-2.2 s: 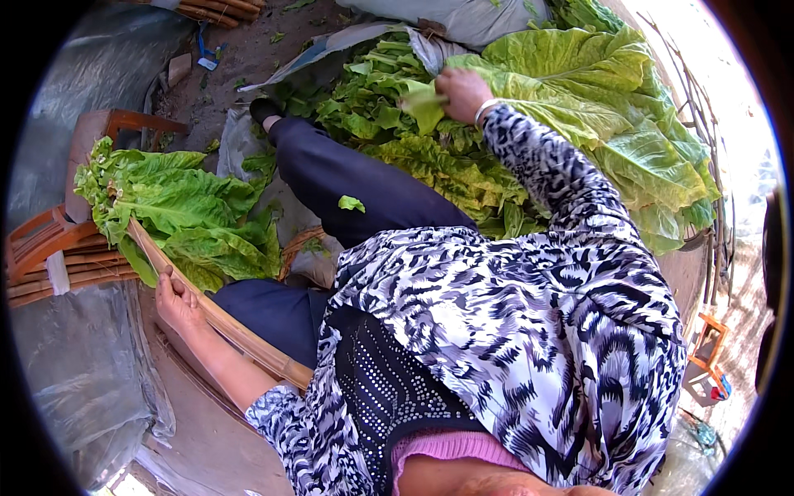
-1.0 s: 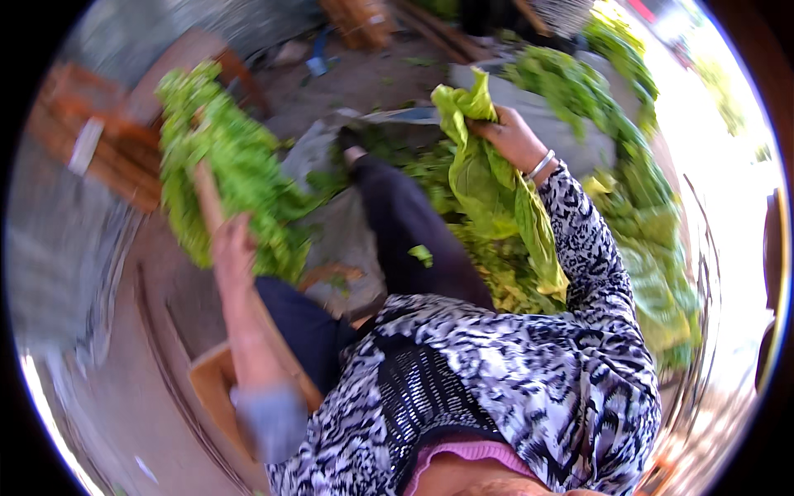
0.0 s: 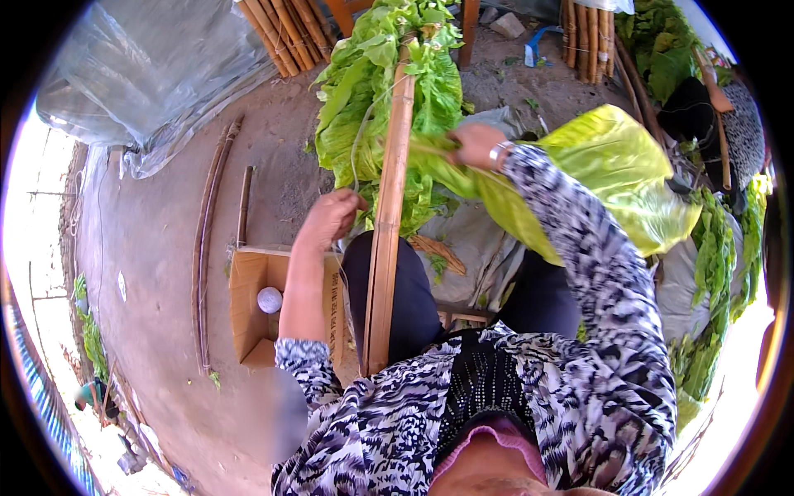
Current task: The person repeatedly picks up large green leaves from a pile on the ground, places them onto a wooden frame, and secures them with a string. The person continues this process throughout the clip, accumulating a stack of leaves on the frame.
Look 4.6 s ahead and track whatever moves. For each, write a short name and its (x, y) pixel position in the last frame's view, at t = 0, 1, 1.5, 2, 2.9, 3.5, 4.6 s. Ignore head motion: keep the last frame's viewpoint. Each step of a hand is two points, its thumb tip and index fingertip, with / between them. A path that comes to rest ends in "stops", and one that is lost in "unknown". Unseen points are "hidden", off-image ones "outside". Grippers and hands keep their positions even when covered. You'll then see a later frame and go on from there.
yellow-green leaf bunch: (571, 180) (403, 163) (430, 174) stops
green leaf bunch: hidden hidden (655, 404) (659, 381) (660, 405) (646, 404) (564, 323)
left hand: (360, 201)/(365, 208) (464, 106)/(450, 112) (451, 177)/(449, 163) (430, 230)/(431, 211) (454, 248)/(455, 234) (469, 259)/(469, 246) (484, 247)/(479, 223)
right hand: (452, 160)/(452, 140) (408, 110)/(413, 101) (611, 295)/(615, 285) (684, 327)/(684, 329) (653, 342)/(659, 337) (625, 359)/(632, 352) (549, 281)/(534, 252)

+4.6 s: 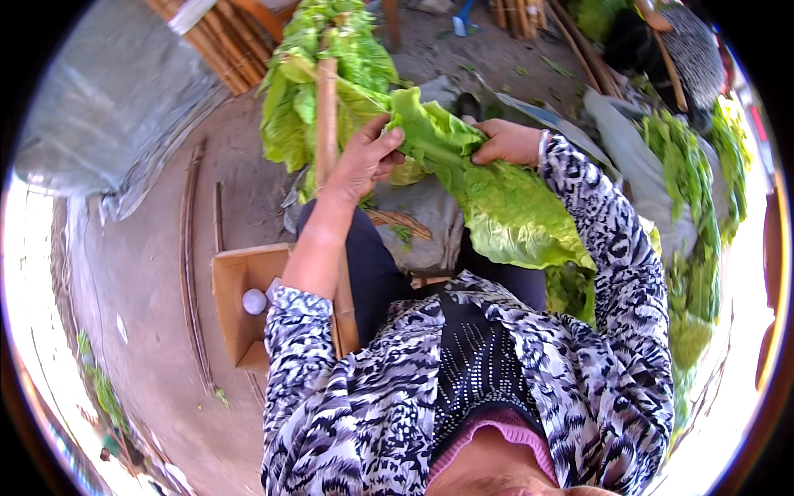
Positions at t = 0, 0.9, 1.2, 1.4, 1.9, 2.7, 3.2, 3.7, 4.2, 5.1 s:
green leaf bunch: (502, 198) (524, 99) (454, 24) (383, 126) (361, 121) (387, 124) stops
mottled green leaf bunch: hidden hidden hidden hidden hidden (603, 307) (607, 312) (636, 357) (584, 248) (531, 230)
thin white string: hidden (329, 177) hidden hidden hidden (321, 105) (316, 113) (361, 109) (349, 97) (318, 64)
left hand: (397, 124)/(400, 120) (414, 128)/(416, 114) (286, 48)/(286, 41) (289, 99)/(290, 96) (321, 89)/(314, 98) (259, 259)/(267, 261) (277, 182)/(263, 175) (336, 159)/(343, 165) (476, 171)/(478, 158) (278, 84)/(290, 58)
right hand: (475, 160)/(460, 144) (427, 43)/(418, 19) (362, 74)/(358, 59) (348, 76)/(358, 68) (351, 69)/(342, 84) (645, 229)/(643, 229) (627, 232)/(632, 230) (600, 262)/(602, 258) (577, 204)/(574, 180) (506, 211)/(495, 185)

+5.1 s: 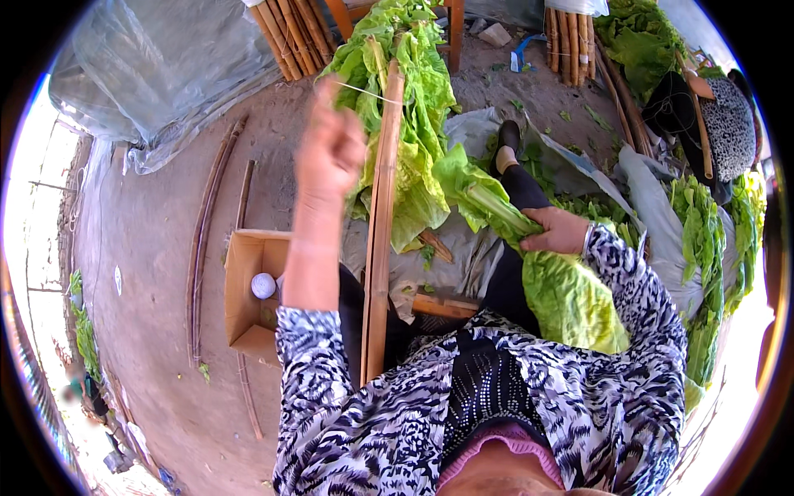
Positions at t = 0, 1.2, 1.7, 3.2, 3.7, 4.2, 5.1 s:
mottled green leaf bunch: (546, 267) (367, 141) (412, 161) (412, 161) (412, 161) (412, 161) hidden
green leaf bunch: hidden hidden (644, 320) (621, 278) (540, 232) (560, 237) (424, 146)
thin white string: (366, 92) (424, 63) (428, 96) hidden (419, 143) (434, 142) (316, 181)
left hand: (329, 106)/(340, 81) (470, 76)/(465, 85) (437, 114)/(440, 119) (505, 176)/(502, 176) (457, 185)/(463, 184) (473, 207)/(468, 183) (321, 117)/(322, 123)
right hand: (524, 247)/(516, 221) (374, 95)/(374, 95) (489, 165)/(492, 152) (566, 227)/(579, 218) (487, 207)/(494, 166) (474, 235)/(472, 198) (407, 94)/(418, 89)

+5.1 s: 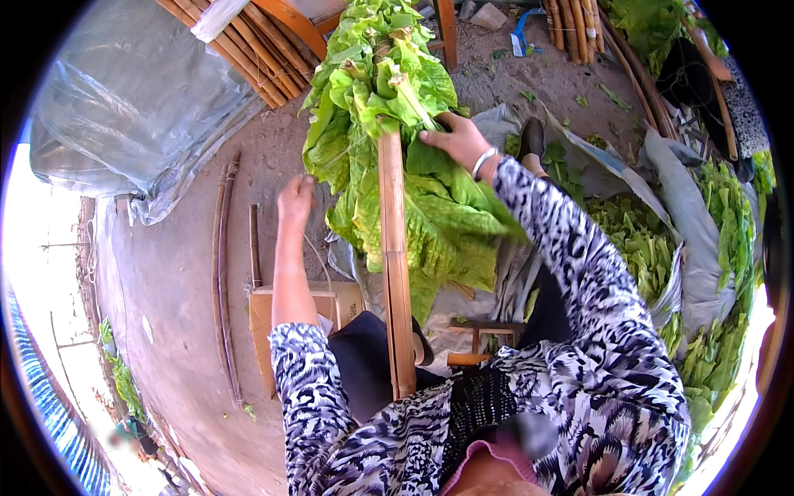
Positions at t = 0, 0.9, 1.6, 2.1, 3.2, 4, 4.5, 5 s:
green leaf bunch: (447, 198) (438, 223) stops
large stack of green leaves: hidden (641, 440) (641, 440) (639, 449) (745, 357) (678, 333) (676, 315) (676, 315)
thin white string: (318, 258) (318, 181) (421, 255) (428, 260) (398, 290) (420, 278) (405, 281) (408, 277)
left hand: (306, 174)/(308, 178) (306, 209)/(317, 199) (393, 291)/(415, 291) (403, 295)/(424, 294) (375, 325)/(395, 318) (395, 325)/(416, 319) (388, 320)/(405, 314) (390, 321)/(408, 315)
right hand: (419, 134)/(430, 118) (613, 310)/(619, 297) (622, 400)/(646, 379) (622, 402)/(636, 392) unknown

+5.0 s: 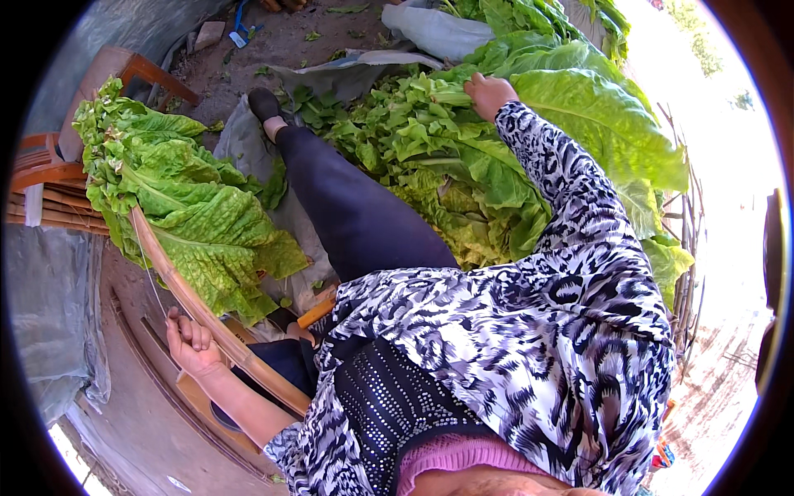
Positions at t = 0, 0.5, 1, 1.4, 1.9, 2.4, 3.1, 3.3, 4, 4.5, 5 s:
broad green leaf bunch: (577, 112) (456, 93) (319, 229) (315, 166) (242, 150) (204, 268) (218, 228) stops
broad green leaf bunch: hidden hidden hidden hidden hidden hidden (574, 157) (574, 157) (582, 159) (564, 141) (554, 111)
thin white string: (154, 285) (145, 285) (135, 285) (126, 263) (119, 245) (134, 240) (165, 232) (168, 232) (169, 233) (171, 240) (166, 243)
left hand: (166, 320)/(174, 309) (189, 304)/(190, 285) (177, 320)/(191, 312) (112, 320)/(103, 324) (106, 237)/(107, 246) (173, 198)/(165, 197) (189, 262)/(192, 250) (192, 260)/(197, 250) (195, 262)/(199, 251) (197, 264)/(201, 254) (197, 267)/(201, 257)
right hand: (478, 103)/(471, 89) (348, 135)/(345, 112) (253, 287)/(223, 248) (211, 242)/(208, 221) (169, 232)/(158, 225) (169, 221)/(166, 210) (468, 149)/(474, 131) (456, 151)/(463, 131) (477, 109)/(483, 100) (476, 90)/(481, 85) (444, 102)/(438, 90)

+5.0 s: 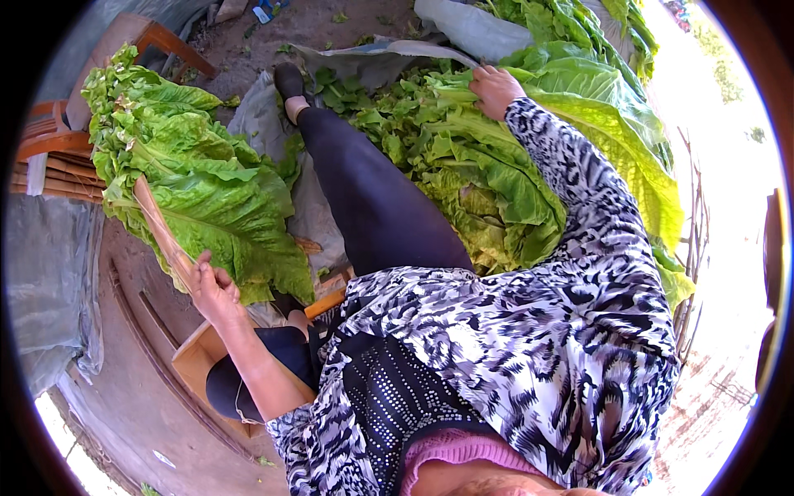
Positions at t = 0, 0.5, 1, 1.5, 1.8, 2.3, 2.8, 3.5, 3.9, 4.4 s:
broad green leaf bunch: (589, 130) (211, 72) (199, 192) (217, 183) (227, 195) stops
green leaf bunch: hidden hidden hidden hidden (539, 118) (598, 156) (588, 168) (369, 349) (353, 378) (386, 227)
thin white string: (167, 236) (145, 225) (131, 218) (132, 227) (134, 233) (179, 237) (189, 245) (205, 254) (188, 267) (108, 283)
left hand: (202, 263)/(207, 251) (191, 233)/(187, 231) (125, 244)/(132, 244) (142, 216)/(147, 211) (132, 263)/(140, 257) (191, 278)/(202, 268) (213, 274)/(225, 265) (280, 285)/(272, 260) (289, 312)/(276, 288) (117, 333)/(98, 316)
right hand: (480, 103)/(475, 89) (147, 147)/(130, 143) (158, 178)/(158, 166) (175, 181)/(178, 173) (296, 148)/(292, 138) (504, 119)/(510, 109) (503, 116)/(499, 103) (346, 282)/(314, 231) (363, 304)/(308, 263) (309, 218)/(298, 198)

